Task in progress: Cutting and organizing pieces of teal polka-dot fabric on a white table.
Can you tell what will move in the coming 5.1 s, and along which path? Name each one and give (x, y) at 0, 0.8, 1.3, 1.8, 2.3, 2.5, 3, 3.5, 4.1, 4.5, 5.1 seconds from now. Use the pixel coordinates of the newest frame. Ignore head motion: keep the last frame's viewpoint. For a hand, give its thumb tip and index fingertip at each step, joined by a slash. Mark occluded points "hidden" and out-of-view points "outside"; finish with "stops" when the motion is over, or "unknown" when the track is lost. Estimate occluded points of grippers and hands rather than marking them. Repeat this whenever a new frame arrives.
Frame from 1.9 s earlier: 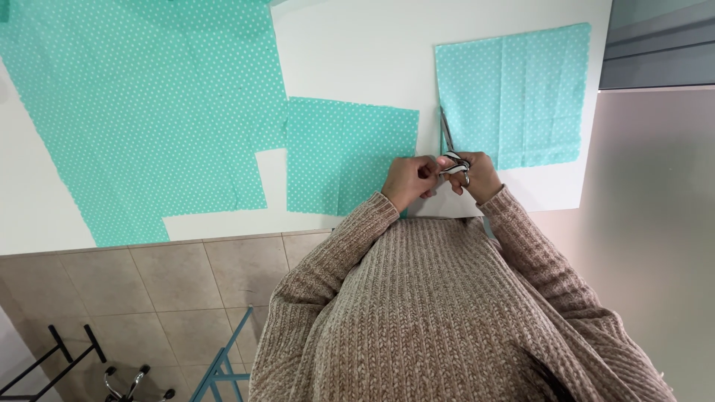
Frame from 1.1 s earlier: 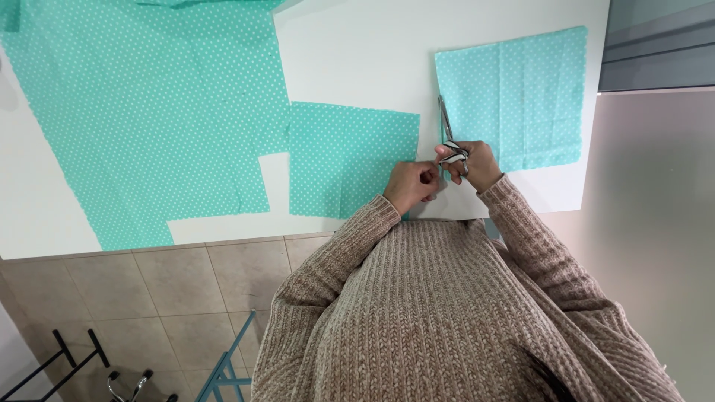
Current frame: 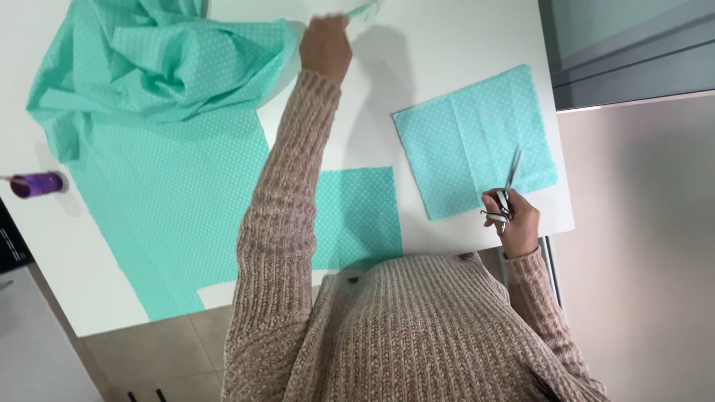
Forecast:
metal scissors: (506, 193) (482, 173) (508, 200) (566, 193) (553, 128) (537, 180) (499, 189) (513, 172) (471, 143) (546, 96) (546, 96)
teal polka-dot fabric square: (475, 143) (475, 143) (469, 132) (475, 169) (474, 176) (474, 177) (477, 131) (478, 111) stops
teal polka-dot fabric square: (355, 218) (355, 218) (355, 218) (355, 218) (355, 218) (355, 218) (355, 218) (355, 218) (355, 218) (355, 218) (404, 194)
left hand: (345, 31)/(348, 24) (387, 53)/(388, 27) (441, 196)/(446, 187) (437, 201)/(441, 190) (407, 160)/(409, 135) (445, 212)/(455, 190) (440, 176)/(452, 139) (432, 253)/(441, 246) (393, 311)/(409, 288) (320, 282)/(325, 266) (293, 284)/(290, 266)
right hand: (483, 200)/(487, 198) (459, 184)/(488, 157) (480, 194)/(500, 175) (540, 180)/(561, 176) (528, 127)/(552, 110) (521, 176)/(536, 164) (485, 190)/(502, 172) (493, 183)/(514, 160) (487, 157)/(472, 140) (367, 191)/(367, 159) (421, 163)/(428, 155)

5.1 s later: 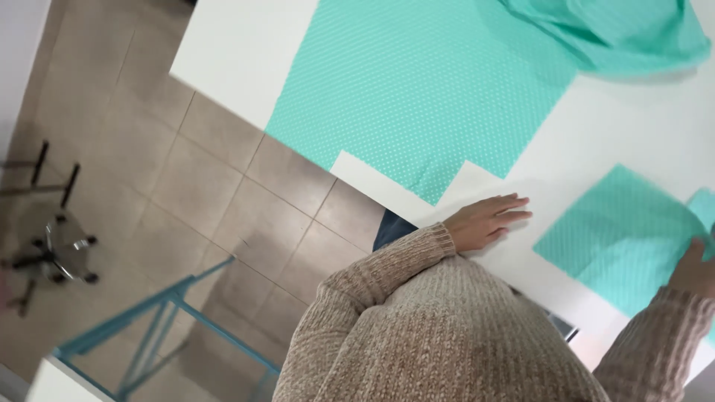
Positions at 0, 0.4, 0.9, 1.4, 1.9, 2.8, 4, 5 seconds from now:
teal polka-dot fabric square: (620, 238) (643, 164) stops
large teal polka-dot fabric: (447, 78) (447, 78) (445, 72) (429, 104) (410, 79) (402, 56) outside (436, 27)
left hand: (505, 229)/(527, 214) (337, 173)/(332, 153) (284, 125)/(283, 124) (276, 177)/(283, 180) (267, 136)/(283, 132) (204, 55)/(210, 44) outside outside
right hand: (693, 232)/(711, 233) (435, 170)/(442, 138) (384, 174)/(378, 169) (319, 201)/(340, 174) (278, 216)/(287, 197) (380, 83)/(388, 63) (470, 74)/(473, 93) outside

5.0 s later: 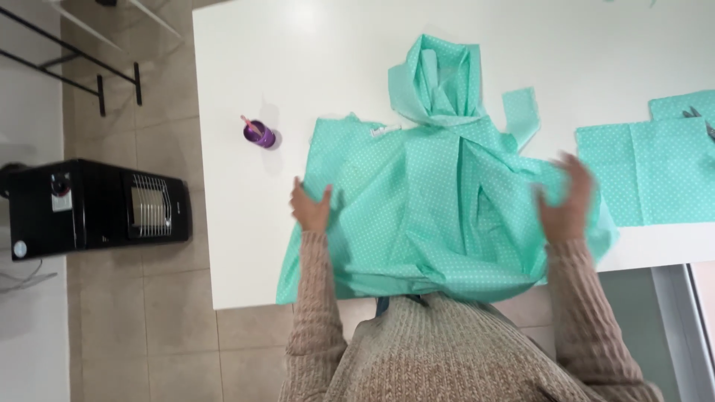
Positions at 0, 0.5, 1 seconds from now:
large teal polka-dot fabric: (436, 195) (422, 209) (404, 250)
left hand: (332, 188)/(297, 178) (247, 224)/(257, 225) (216, 352)/(208, 333)
right hand: (535, 186)/(564, 159) (575, 134)/(575, 143) unknown

